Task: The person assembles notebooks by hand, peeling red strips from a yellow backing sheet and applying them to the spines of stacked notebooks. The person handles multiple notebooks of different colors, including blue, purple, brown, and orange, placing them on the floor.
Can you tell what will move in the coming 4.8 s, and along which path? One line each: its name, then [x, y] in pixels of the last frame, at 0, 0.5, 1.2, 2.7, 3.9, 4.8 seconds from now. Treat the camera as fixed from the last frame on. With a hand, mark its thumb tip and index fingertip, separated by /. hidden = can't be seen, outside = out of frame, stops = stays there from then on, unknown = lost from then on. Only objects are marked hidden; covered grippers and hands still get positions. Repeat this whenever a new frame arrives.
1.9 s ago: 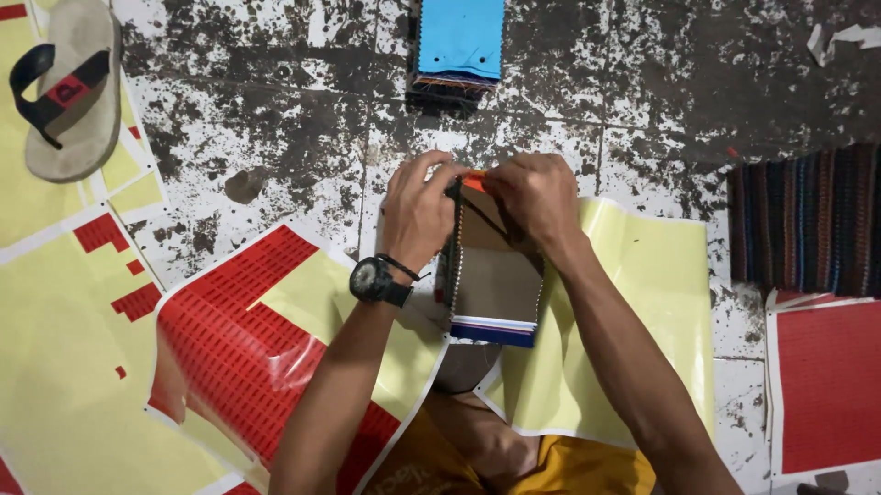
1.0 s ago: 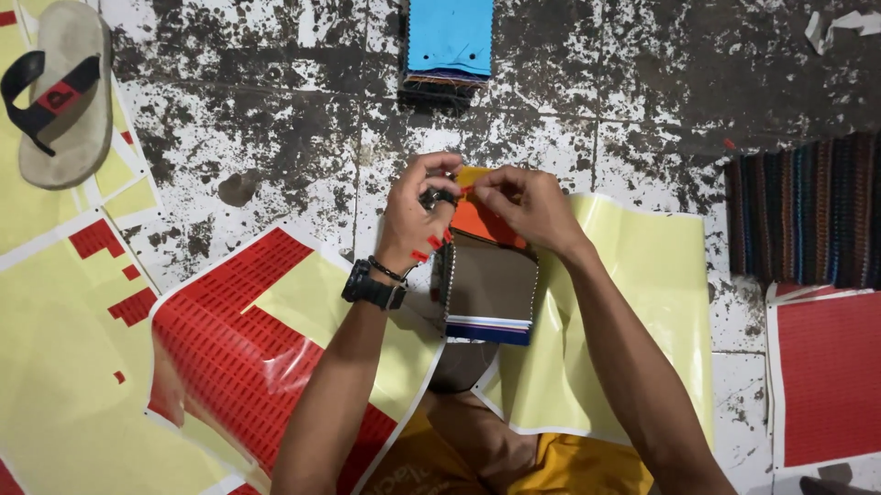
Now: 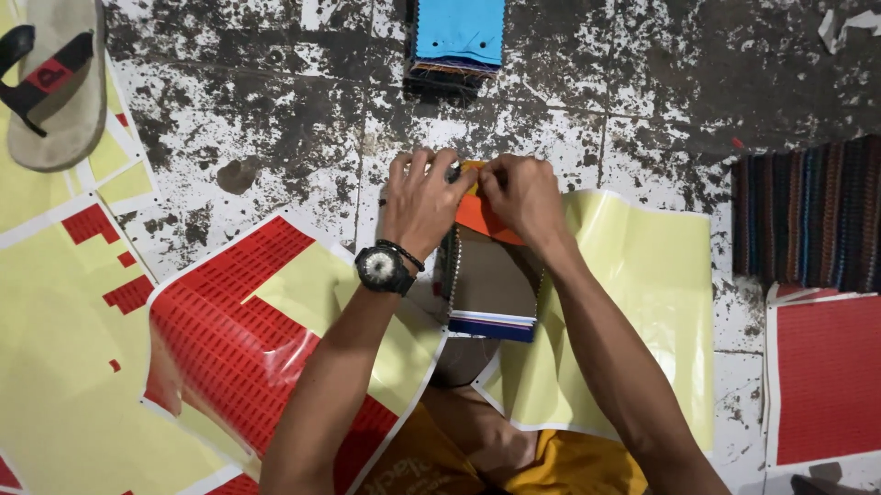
left hand: [453, 176]/[468, 174] [436, 176]/[462, 159] [455, 188]/[468, 154] [433, 179]/[456, 171] [439, 179]/[457, 162] [440, 165]/[454, 155]
right hand: [483, 186]/[484, 183] [495, 172]/[499, 169] [487, 199]/[487, 198] [484, 180]/[487, 184] [496, 181]/[500, 181] [492, 175]/[489, 183]

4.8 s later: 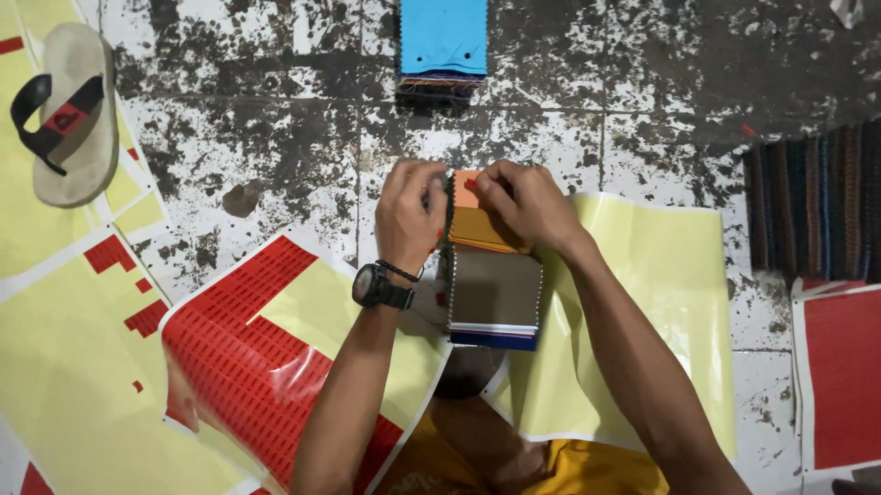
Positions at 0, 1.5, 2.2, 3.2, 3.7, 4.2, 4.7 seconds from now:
left hand: [431, 181]/[445, 170] [447, 166]/[455, 157] [447, 188]/[460, 186] [433, 171]/[448, 163] [427, 156]/[434, 142] [440, 182]/[455, 184] [447, 188]/[461, 186]
right hand: [483, 188]/[481, 195] [469, 233]/[466, 230] [475, 191]/[476, 191] [474, 235]/[474, 226] [483, 213]/[476, 212] [476, 187]/[475, 191] [488, 188]/[487, 179]

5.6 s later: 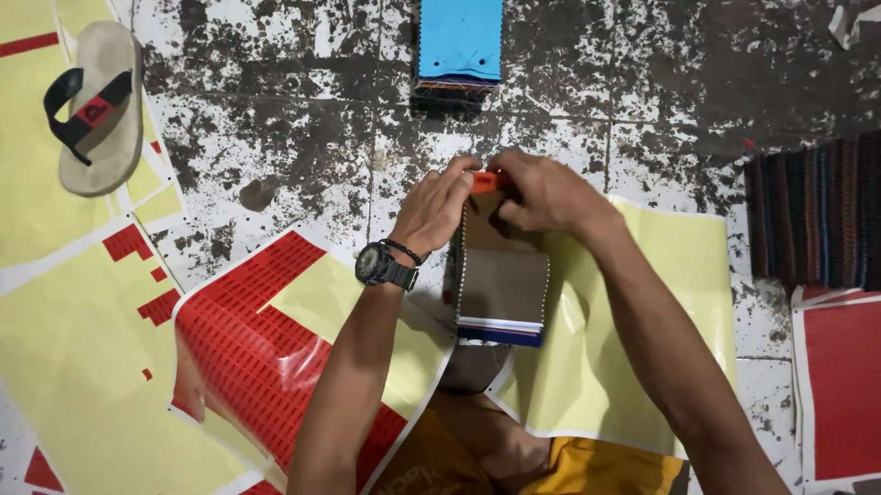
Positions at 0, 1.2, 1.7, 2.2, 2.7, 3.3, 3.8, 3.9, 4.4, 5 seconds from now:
yellow backing sheet with few red stickers: [629, 326] [647, 335] [649, 346] [618, 372] [603, 367] [614, 378] [633, 388] [636, 390] [621, 383] [632, 386]
left hand: [463, 175]/[482, 172] [528, 257]/[539, 225] [728, 415]/[744, 378] [683, 408]/[690, 382] [713, 390]/[725, 374] [723, 387]/[722, 380] [726, 386]/[723, 355] [731, 389]/[726, 351] [733, 370]/[735, 333] [728, 376]/[731, 329]
right hand: [503, 214]/[499, 182] [612, 395]/[630, 370] [623, 477]/[630, 458] [709, 379]/[728, 374] [696, 373]/[700, 371] [691, 389]/[710, 373] [706, 371]/[719, 373] [700, 386]/[715, 378] [699, 360]/[705, 359] [703, 355]/[706, 352]

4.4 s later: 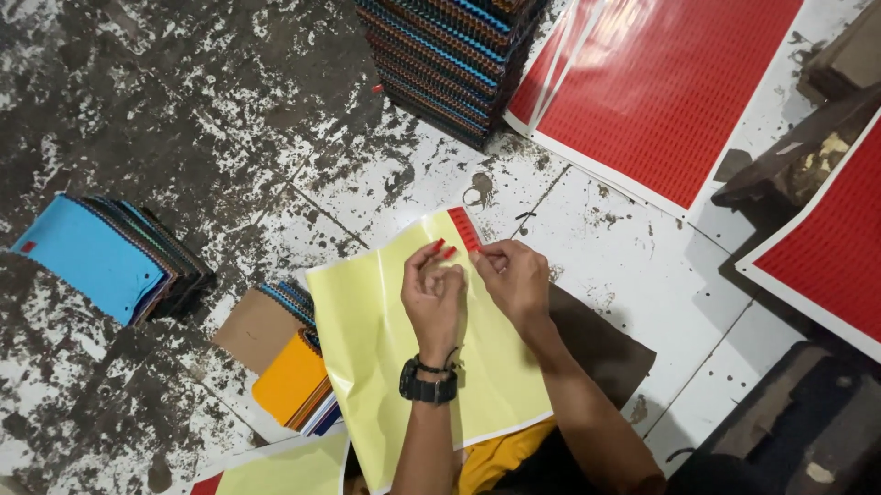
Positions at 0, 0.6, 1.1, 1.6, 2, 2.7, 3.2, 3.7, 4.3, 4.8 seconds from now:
multicolored fabric swatch book: [278, 357] [278, 357] [278, 357] [278, 357] [278, 357] [278, 357] [278, 357] [278, 357] [278, 357] [308, 351]
yellow backing sheet with few red stickers: [424, 346] [427, 344] [431, 336] [431, 336] [428, 339] [432, 340] [427, 314] stops
left hand: [458, 266]/[437, 242] [463, 271]/[435, 241] [470, 262]/[437, 228] [427, 254]/[398, 238] [387, 266]/[382, 242] [397, 275]/[397, 250] [389, 278]/[396, 255] [293, 384]/[335, 360] [203, 391]/[195, 376] [227, 357]/[229, 346]
right hand: [476, 259]/[482, 253] [474, 254]/[481, 245] [481, 265]/[478, 240] [467, 245]/[477, 233] [465, 231]/[481, 218] [467, 231]/[476, 231] [444, 324]/[460, 282] [352, 364]/[342, 364] [227, 340]/[238, 330] [242, 331]/[247, 332]

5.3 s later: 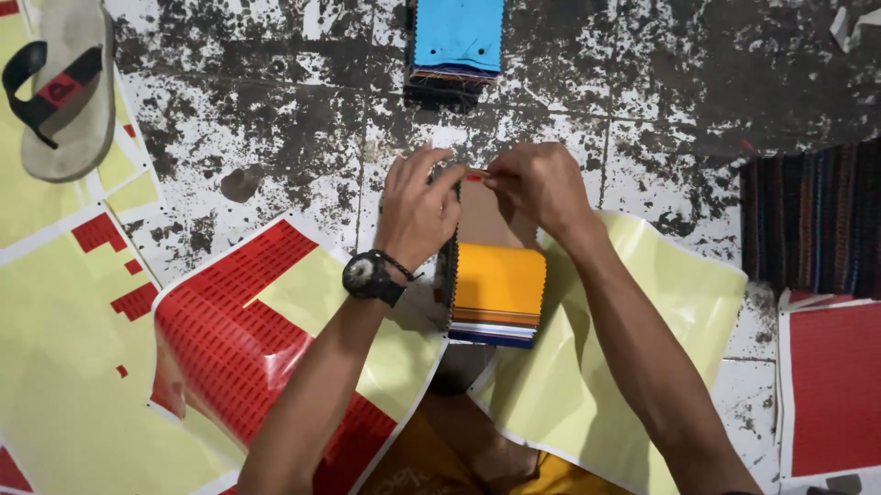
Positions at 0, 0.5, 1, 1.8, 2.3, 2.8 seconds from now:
left hand: [447, 192]/[463, 171] [452, 194]/[466, 164] [440, 187]/[461, 156] [426, 195]/[453, 169] [431, 200]/[450, 170] [457, 202]/[476, 178]
right hand: [491, 183]/[489, 172] [484, 199]/[480, 186] [484, 180]/[484, 184] [493, 180]/[499, 180] [487, 231]/[488, 225] [491, 213]/[487, 209]

